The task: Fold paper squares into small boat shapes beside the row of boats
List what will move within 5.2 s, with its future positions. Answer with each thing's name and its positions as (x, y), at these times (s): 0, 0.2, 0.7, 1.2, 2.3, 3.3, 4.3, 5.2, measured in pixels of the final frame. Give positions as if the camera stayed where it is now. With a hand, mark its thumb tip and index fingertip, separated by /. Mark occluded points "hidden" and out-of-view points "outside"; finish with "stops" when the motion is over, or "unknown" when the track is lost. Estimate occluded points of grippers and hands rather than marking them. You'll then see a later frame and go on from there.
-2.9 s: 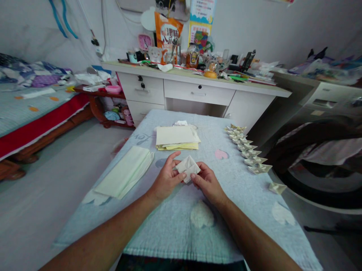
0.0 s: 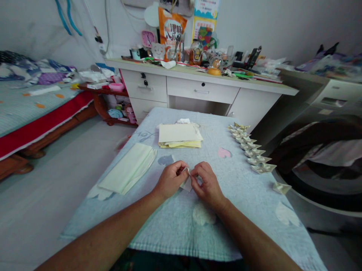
left hand: (189, 171)/(189, 173) (190, 172)/(189, 174) (189, 169)/(192, 173) (188, 168)/(192, 171) (191, 171)/(191, 172) (192, 175)/(191, 179) (184, 164)/(183, 169) (189, 171)/(185, 173)
right hand: (194, 179)/(191, 177) (194, 178)/(191, 176) (195, 177)/(188, 172) (195, 177)/(185, 172) (194, 172)/(195, 176) (194, 173)/(194, 177) (195, 172)/(198, 178) (195, 171)/(198, 175)

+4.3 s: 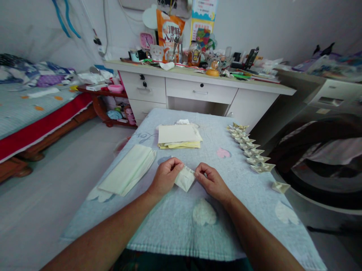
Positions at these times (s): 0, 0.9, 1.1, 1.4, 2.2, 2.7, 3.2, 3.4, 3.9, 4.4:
small folded cream paper: (185, 178) (191, 179) (194, 181) (195, 180) (194, 180) stops
long pale green paper sheets: (126, 170) (126, 170) (126, 170) (126, 170) (126, 170) (126, 170) (126, 170) (126, 170) (131, 163) (128, 165)
left hand: (183, 164)/(182, 170) (188, 172)/(185, 173) (189, 175)/(185, 177) (189, 176)/(188, 174) (190, 181)/(194, 177) (189, 184)/(195, 182) (189, 184)/(195, 181) (191, 184)/(197, 177) (136, 173)/(130, 164) (126, 168)/(126, 160)
right hand: (195, 173)/(198, 179) (194, 172)/(197, 175) (197, 170)/(199, 173) (196, 170)/(198, 174) (196, 173)/(197, 169) (200, 170)/(202, 160) (195, 183)/(200, 162) (193, 185)/(194, 170) stops

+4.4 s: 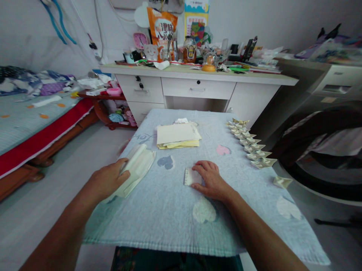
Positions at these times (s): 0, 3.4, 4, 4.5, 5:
long pale green paper sheets: (128, 167) (118, 152) (118, 152) (118, 152) (121, 150)
left hand: (126, 170)/(127, 162) (127, 159)/(127, 150) (128, 160)/(126, 150) (127, 160)/(126, 150) (123, 155)/(116, 142)

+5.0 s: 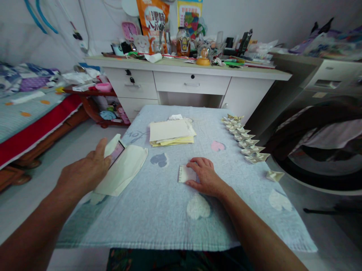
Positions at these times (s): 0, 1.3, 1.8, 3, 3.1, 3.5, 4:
long pale green paper sheets: (110, 148) (116, 156) (122, 161) (117, 170) stops
left hand: (112, 154)/(105, 140) (114, 163)/(115, 154) (128, 170)/(128, 157) (187, 181)/(188, 179) (186, 181)/(189, 179) (185, 181)/(189, 178) (185, 181)/(190, 174)

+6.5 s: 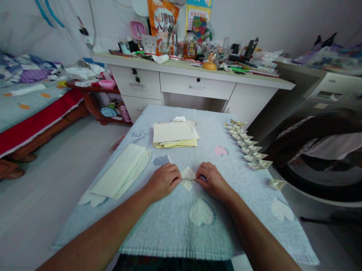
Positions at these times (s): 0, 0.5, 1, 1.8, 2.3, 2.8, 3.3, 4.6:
left hand: (181, 179)/(179, 181) (181, 177)/(179, 180) (180, 175)/(179, 177) (180, 174)/(177, 177) (179, 172)/(179, 172) (188, 184)/(193, 178) stops
right hand: (197, 179)/(197, 180) (196, 177)/(195, 179) (195, 173)/(196, 176) (195, 173)/(197, 177) (195, 172)/(197, 177) (194, 173)/(197, 176) (197, 174)/(198, 176) (202, 172)/(198, 167)

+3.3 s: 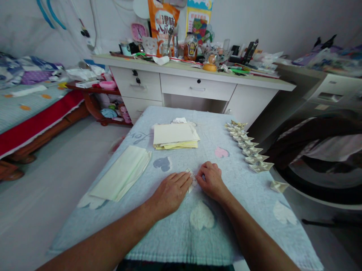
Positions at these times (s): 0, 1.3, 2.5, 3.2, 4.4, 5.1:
left hand: (187, 187)/(194, 180) (186, 188)/(193, 181) (188, 188)/(193, 183) (188, 189)/(193, 185) (188, 189)/(192, 185) (179, 174)/(179, 175)
right hand: (197, 176)/(199, 179) (202, 175)/(198, 169) (197, 179)/(198, 180) (198, 178)/(198, 180) (199, 175)/(194, 172) (191, 178)/(187, 178)

